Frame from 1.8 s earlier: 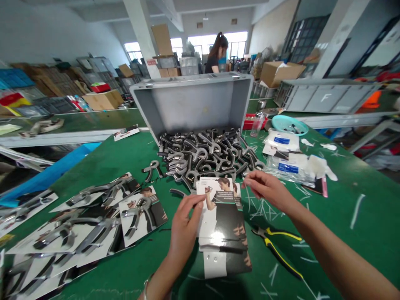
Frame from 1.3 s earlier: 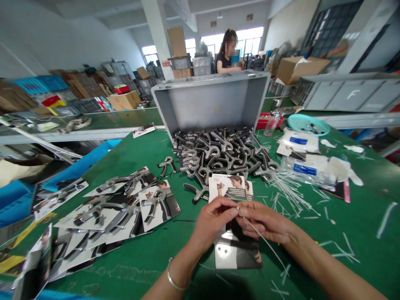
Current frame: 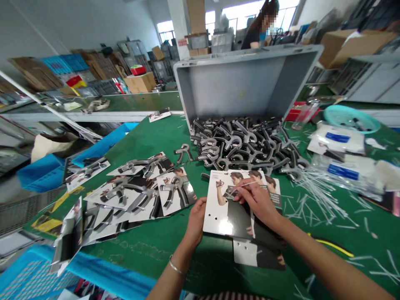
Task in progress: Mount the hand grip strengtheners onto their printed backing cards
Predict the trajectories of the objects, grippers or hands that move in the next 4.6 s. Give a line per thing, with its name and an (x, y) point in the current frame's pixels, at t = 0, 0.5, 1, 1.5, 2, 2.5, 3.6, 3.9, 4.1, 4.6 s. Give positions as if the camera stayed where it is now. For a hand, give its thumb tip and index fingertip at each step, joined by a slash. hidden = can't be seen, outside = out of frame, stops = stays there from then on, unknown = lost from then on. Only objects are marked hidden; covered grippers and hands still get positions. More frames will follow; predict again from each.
printed backing card: (228, 206) (232, 206) (233, 208) (234, 208) (236, 206) (232, 205) (242, 197) (238, 209) (243, 211) (255, 211)
white zip tie: (240, 187) (231, 195) (233, 197) (233, 196) (236, 193) (233, 197) hidden hidden hidden hidden
white zip tie: hidden hidden hidden hidden hidden hidden hidden (317, 180) (315, 170) (283, 173)
right hand: (239, 187)/(236, 189) (232, 197)/(229, 198) (233, 195)/(232, 197) (235, 197)/(232, 198) (241, 199)/(234, 200) (238, 204)/(234, 205) (319, 180)/(317, 181) (322, 171)/(317, 174) (310, 167)/(314, 170) (289, 174)/(291, 169)

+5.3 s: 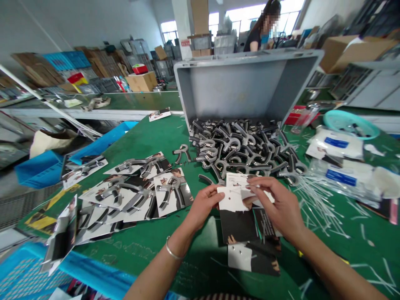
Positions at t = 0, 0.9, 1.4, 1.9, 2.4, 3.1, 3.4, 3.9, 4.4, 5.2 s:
printed backing card: (248, 214) (249, 212) (246, 201) (246, 204) (248, 203) (252, 201) (251, 201) (245, 209) (245, 209) (248, 232)
white zip tie: (256, 188) (245, 191) (230, 176) (228, 178) (230, 175) (236, 173) (234, 175) (228, 182) (230, 183) (222, 203)
left hand: (225, 194)/(227, 190) (227, 193)/(229, 188) (213, 177)/(221, 185) (228, 196)/(224, 189) (234, 191)/(232, 184) (230, 186)/(232, 183) (221, 202)/(225, 198) (223, 199)/(226, 193) (226, 201)/(225, 191) (215, 204)/(217, 199)
right hand: (257, 189)/(254, 186) (247, 192)/(242, 191) (233, 178)/(231, 179) (231, 181)/(228, 181) (233, 179)/(230, 177) (235, 176)/(231, 176) (234, 177)/(231, 177) (229, 184)/(228, 187) (233, 185)/(230, 186) (224, 210)/(224, 213)

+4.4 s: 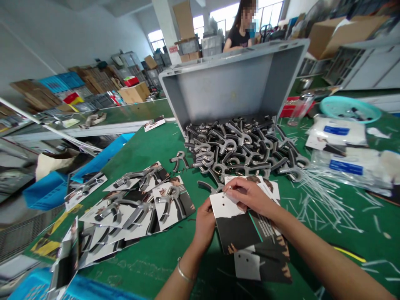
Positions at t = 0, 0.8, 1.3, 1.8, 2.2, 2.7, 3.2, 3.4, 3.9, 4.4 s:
printed backing card: (242, 219) (246, 247) (243, 221) (250, 224) (247, 220) (248, 223) (253, 228) (253, 225) (251, 223) (253, 221)
white zip tie: hidden hidden (244, 212) (246, 207) (249, 214) (246, 217) (263, 207) (269, 204) (251, 200) (257, 203)
white zip tie: (224, 193) (216, 216) (232, 242) (246, 247) (248, 239) (241, 243) (243, 242) (243, 242) (245, 242) (246, 238)
gray and black hand grip strengthener: (212, 187) (212, 187) (212, 187) (212, 187) (212, 187) (217, 147) (253, 206) (258, 207) (247, 203) (246, 206)
left hand: (226, 208)/(224, 197) (214, 213)/(216, 207) (219, 220)/(215, 210) (231, 233)/(228, 227) (229, 236)/(225, 225) (200, 198)/(194, 177) (241, 213)/(240, 209) (248, 210)/(247, 207) (238, 211)/(238, 207) (234, 209)/(235, 206)
right hand: (230, 191)/(227, 192) (224, 219)/(224, 222) (292, 188)/(285, 184) (227, 169)/(224, 169) (214, 177)/(214, 180) (235, 151)/(235, 155) (284, 219)/(275, 224) (305, 216)/(288, 220) (265, 210)/(261, 203) (283, 202)/(283, 204)

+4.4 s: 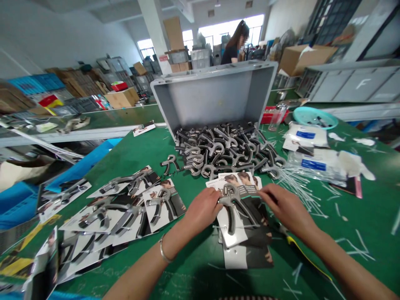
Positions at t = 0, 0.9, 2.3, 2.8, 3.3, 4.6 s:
printed backing card: (238, 212) (234, 213) (236, 213) (235, 210) (234, 211) (229, 210)
white zip tie: (241, 196) (229, 199) (234, 199) hidden hidden (225, 206)
gray and black hand grip strengthener: (233, 201) (231, 206) (234, 207) (236, 199) (231, 203) (228, 208)
left hand: (222, 204)/(223, 201) (225, 198)/(228, 193) (234, 203)/(238, 203) (240, 209)/(242, 210) (244, 228)/(246, 230) (224, 222)/(225, 222)
right hand: (262, 193)/(263, 196) (240, 211)/(239, 213) (236, 203)/(235, 208) (239, 201)/(236, 197) (236, 201)/(236, 201) (232, 223)/(229, 225)

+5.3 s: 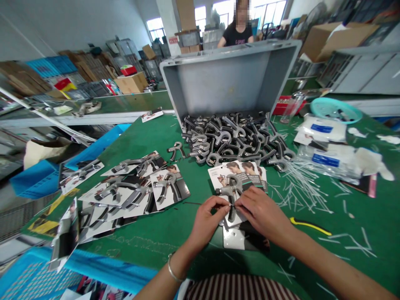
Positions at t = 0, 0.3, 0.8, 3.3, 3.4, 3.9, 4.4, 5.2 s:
white zip tie: (232, 206) (233, 206) (232, 207) hidden hidden hidden hidden (230, 221)
yellow and black cutting pliers: (296, 225) (296, 225) (296, 225) (301, 223) (308, 221) (325, 239) (298, 224) (259, 206)
right hand: (237, 206)/(237, 209) (239, 203)/(238, 208) (234, 209)/(236, 209) (297, 232)/(299, 216) (298, 225)/(300, 216) (318, 236)/(294, 225) (294, 225)/(282, 221) (268, 211)/(256, 190)

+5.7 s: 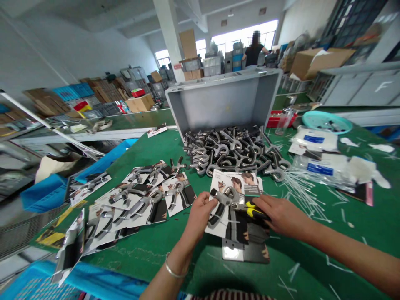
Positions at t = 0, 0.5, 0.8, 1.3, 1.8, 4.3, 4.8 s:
printed backing card: (227, 206) (210, 179) (214, 182) (215, 180) (145, 203) hidden hidden
white zip tie: (229, 203) (207, 178) (212, 182) (209, 180) hidden hidden hidden
white zip tie: (225, 220) (220, 198) (226, 201) hidden hidden hidden hidden
gray and black hand grip strengthener: (226, 204) (213, 178) (217, 181) (215, 180) (143, 200) hidden hidden
yellow and black cutting pliers: (252, 211) (248, 216) (246, 219) (257, 247) (306, 220) (304, 215) (304, 215)
left hand: (219, 197)/(215, 200) (204, 185)/(201, 182) (209, 188)/(207, 186) (200, 186)/(200, 185) unknown
right hand: (263, 215)/(252, 208) (246, 223)/(245, 208) (244, 226)/(243, 210) (252, 253)/(245, 239) (304, 227)/(306, 214) (324, 183)/(326, 183) unknown

